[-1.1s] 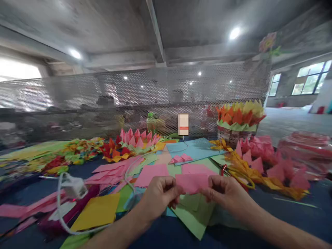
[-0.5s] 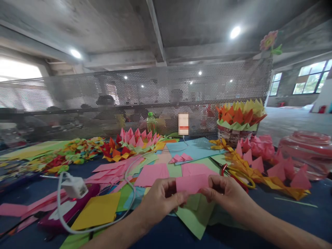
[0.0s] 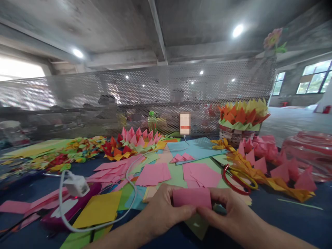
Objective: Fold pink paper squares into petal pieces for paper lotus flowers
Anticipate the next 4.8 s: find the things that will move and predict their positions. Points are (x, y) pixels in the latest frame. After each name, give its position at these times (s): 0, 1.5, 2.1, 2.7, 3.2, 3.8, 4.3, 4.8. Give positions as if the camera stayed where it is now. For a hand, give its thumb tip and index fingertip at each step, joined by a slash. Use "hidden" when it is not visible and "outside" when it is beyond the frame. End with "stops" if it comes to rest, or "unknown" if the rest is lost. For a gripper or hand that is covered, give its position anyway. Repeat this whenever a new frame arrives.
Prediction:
folded pink paper: (192, 198) (198, 180) (193, 194) (188, 185) (188, 185) (192, 195) (192, 203) (194, 207)
left hand: (203, 213)/(197, 216) (187, 188)/(179, 191) (199, 209)/(196, 201) (194, 197)/(195, 190) (191, 197)/(185, 198) (190, 185)/(190, 191) (192, 196)/(191, 194) (193, 204)/(192, 194)
right hand: (198, 208)/(199, 214) (202, 189)/(196, 189) (200, 203)/(199, 210) (203, 195)/(212, 202) (207, 178)/(206, 181) (205, 190)/(197, 180) (206, 192)/(196, 182) (209, 193)/(195, 182)

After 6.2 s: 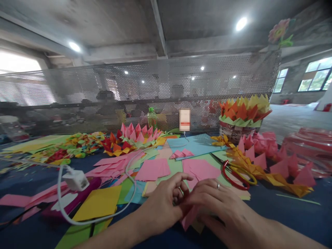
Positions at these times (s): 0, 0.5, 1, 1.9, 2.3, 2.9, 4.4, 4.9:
folded pink paper: (190, 216) (191, 204) (189, 191) (190, 197) stops
left hand: (194, 208)/(195, 182) (183, 200)/(190, 179) (199, 214)/(186, 222) (189, 222)/(191, 222) (185, 222)/(189, 225) (184, 223)/(190, 227) (196, 243)/(190, 225) (194, 237)/(191, 224)
right hand: (202, 213)/(187, 212) (204, 208)/(201, 220) (200, 211)/(198, 218) (200, 214)/(200, 218) (198, 214)/(203, 215) (198, 203)/(205, 213) (207, 207)/(196, 195) (198, 203)/(203, 209)

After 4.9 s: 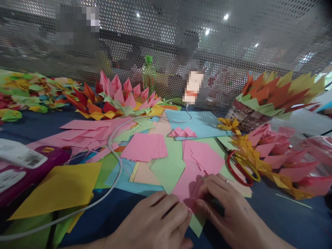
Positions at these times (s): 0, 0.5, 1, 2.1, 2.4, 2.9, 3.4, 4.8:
folded pink paper: (188, 190) (188, 190) (187, 190) (191, 192) (194, 193) (197, 191) (191, 200) (188, 191)
left hand: (188, 234)/(187, 221) (187, 232)/(186, 220) (186, 233)/(186, 221) (191, 235)/(189, 225) (186, 230)/(188, 228) (188, 233)/(199, 222) (192, 238)/(192, 227) outside/(195, 225)
right hand: (198, 198)/(202, 205) (200, 198)/(205, 208) (203, 199)/(201, 201) (218, 200)/(206, 190) (228, 195)/(204, 179) (213, 195)/(205, 199) (210, 215)/(206, 219) (196, 199)/(203, 201)

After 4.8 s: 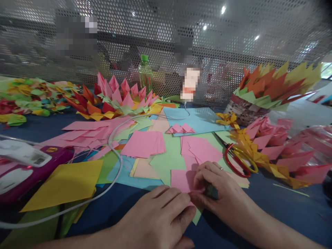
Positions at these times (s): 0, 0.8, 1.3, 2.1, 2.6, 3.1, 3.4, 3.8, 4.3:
folded pink paper: (186, 183) (187, 186) (190, 187) (194, 192) (193, 192) (194, 190) (194, 189) (192, 190) (189, 193)
left hand: (189, 244)/(193, 214) (197, 242)/(195, 218) (180, 205)/(191, 199) (183, 197)/(189, 199) (184, 193)/(184, 201) (185, 194)/(185, 203) (184, 193)/(185, 202) (185, 195)/(185, 199) (179, 190)/(186, 186)
right hand: (194, 191)/(200, 192) (208, 179)/(194, 173) (197, 199)/(196, 209) (207, 216)/(200, 230) (208, 217)/(201, 231) (208, 219)/(202, 232) (208, 219)/(194, 226) (206, 227)/(198, 232) (205, 229)/(197, 232)

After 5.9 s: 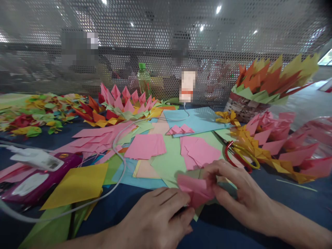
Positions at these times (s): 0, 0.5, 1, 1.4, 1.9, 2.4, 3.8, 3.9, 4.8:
folded pink paper: (196, 190) (196, 186) (197, 191) (195, 189) (192, 189) (191, 188) (191, 185) (191, 185) (195, 188)
left hand: (189, 223)/(195, 218) (187, 216)/(197, 212) (192, 221)/(194, 211) (193, 226)/(195, 211) (192, 231)/(194, 216) (193, 233)/(193, 216) (204, 248)/(203, 208) outside/(203, 210) outside/(198, 219)
right hand: (215, 188)/(205, 182) (216, 184)/(195, 183) (205, 202)/(206, 207) (205, 203)/(203, 202) (199, 191)/(208, 194) (198, 189)/(206, 194) (199, 189)/(206, 193) (200, 190)/(206, 192) (210, 175)/(194, 172)

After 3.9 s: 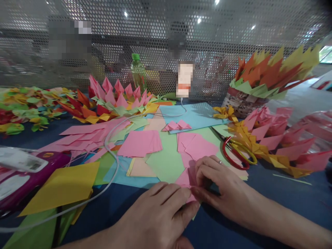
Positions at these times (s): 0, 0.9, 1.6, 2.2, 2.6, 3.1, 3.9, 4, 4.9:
folded pink paper: (188, 183) (192, 186) (194, 186) (189, 185) (187, 182) stops
left hand: outside/(200, 208) outside/(195, 218) (199, 239)/(194, 212) (190, 223)/(190, 205) (192, 223)/(190, 203) (191, 225)/(193, 205) (191, 219)/(192, 204) (191, 219)/(192, 204) (197, 237)/(193, 205)
right hand: (197, 187)/(203, 190) (208, 172)/(191, 169) (207, 177)/(198, 180) (200, 198)/(200, 199) (196, 192)/(199, 192) (197, 190)/(205, 190) (193, 184)/(202, 191) (194, 185)/(202, 191) (197, 184)/(203, 183)

